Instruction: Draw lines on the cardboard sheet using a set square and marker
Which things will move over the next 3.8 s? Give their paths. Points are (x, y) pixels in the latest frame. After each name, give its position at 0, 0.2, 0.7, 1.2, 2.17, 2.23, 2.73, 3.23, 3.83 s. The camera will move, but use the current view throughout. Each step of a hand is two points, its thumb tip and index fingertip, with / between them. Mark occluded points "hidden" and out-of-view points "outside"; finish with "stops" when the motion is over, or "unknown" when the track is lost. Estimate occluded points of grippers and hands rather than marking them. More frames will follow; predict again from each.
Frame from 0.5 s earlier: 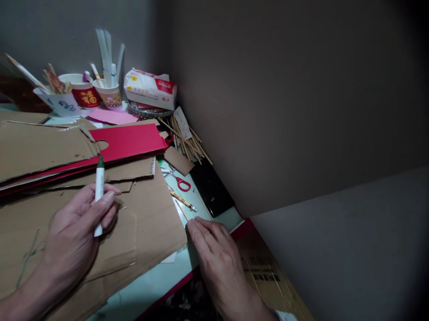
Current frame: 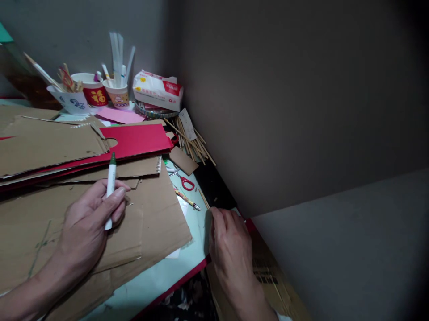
white marker with green tip: (111, 191) (111, 191) (111, 191) (111, 190) (117, 185) (117, 185) (119, 180) (114, 184) (107, 189)
bunch of thin wooden sticks: (204, 200) (199, 199) (201, 202) (200, 202) (200, 177) (192, 161) (66, 76) (65, 79) hidden
left hand: (130, 186)/(128, 189) (130, 186)/(127, 189) (129, 187)/(127, 190) (132, 186)/(128, 190) (124, 185)/(132, 191) (124, 185)/(134, 192) (118, 183)/(138, 191) unknown
right hand: (222, 230)/(209, 215) (217, 227)/(204, 206) (219, 244)/(216, 215) (217, 244)/(205, 216) (197, 188)/(198, 198) (182, 172)/(186, 183) (37, 64)/(51, 67) (36, 69)/(47, 65) (195, 205)/(193, 202)

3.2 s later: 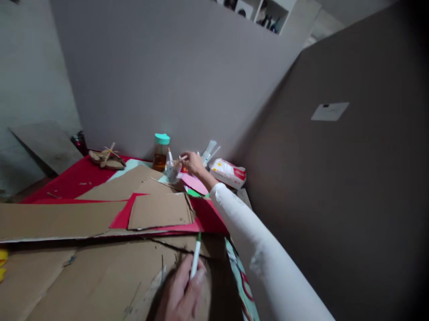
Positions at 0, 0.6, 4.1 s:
right hand: (174, 157)/(178, 153) outside unknown

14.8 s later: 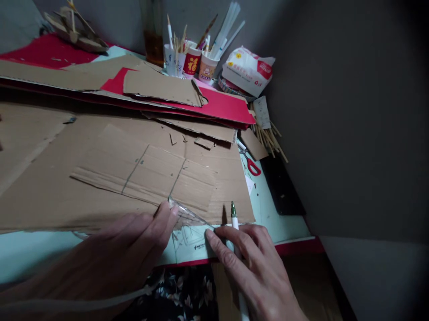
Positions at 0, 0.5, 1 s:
white marker with green tip: (239, 259) (240, 259) (232, 198)
right hand: (226, 278)/(207, 234) (225, 278)/(209, 234) (225, 188)/(199, 196)

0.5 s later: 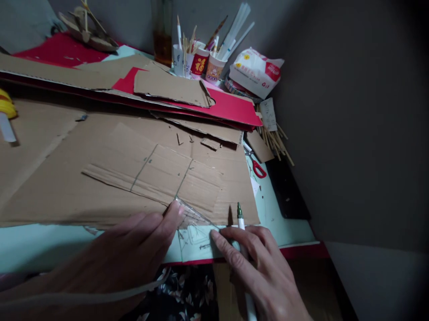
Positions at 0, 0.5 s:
white marker with green tip: (245, 260) (241, 200)
right hand: (230, 278)/(214, 234) (235, 190)/(207, 196)

